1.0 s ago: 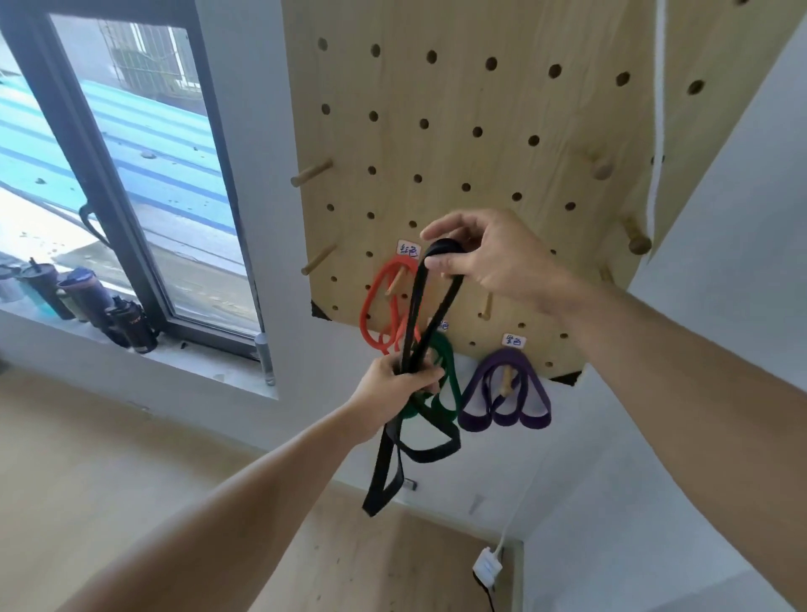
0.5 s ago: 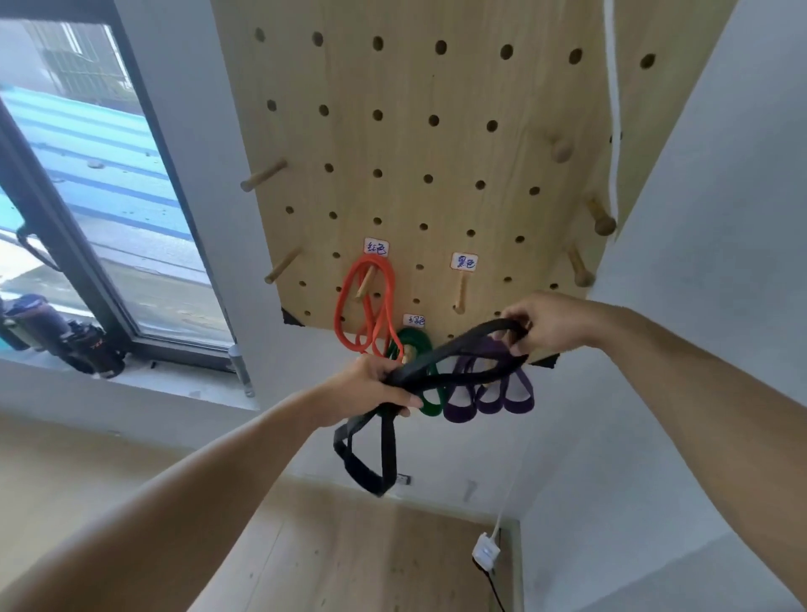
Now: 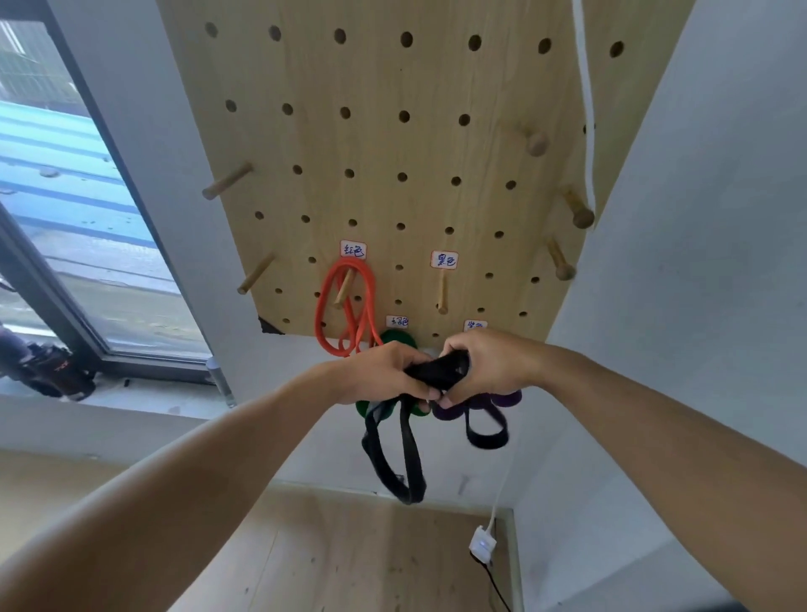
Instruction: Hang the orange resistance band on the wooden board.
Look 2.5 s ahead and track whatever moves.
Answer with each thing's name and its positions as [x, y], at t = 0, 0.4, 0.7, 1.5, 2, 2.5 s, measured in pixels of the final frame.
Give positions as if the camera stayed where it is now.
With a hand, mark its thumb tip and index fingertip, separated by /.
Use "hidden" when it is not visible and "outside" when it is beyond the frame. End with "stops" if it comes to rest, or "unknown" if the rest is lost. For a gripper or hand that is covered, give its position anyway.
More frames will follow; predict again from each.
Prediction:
black resistance band: [435, 374] [429, 375] [432, 372] [445, 313] [450, 278] [454, 280]
left hand: [437, 396]/[444, 393] [423, 420]/[422, 407] [420, 417]/[420, 404] [437, 334]/[436, 323] [439, 277]/[436, 266] [436, 283]/[435, 268]
right hand: [442, 411]/[447, 378] [459, 391]/[450, 368] [476, 379]/[452, 356] [468, 333]/[471, 326] [451, 301]/[456, 293] [446, 316]/[463, 315]

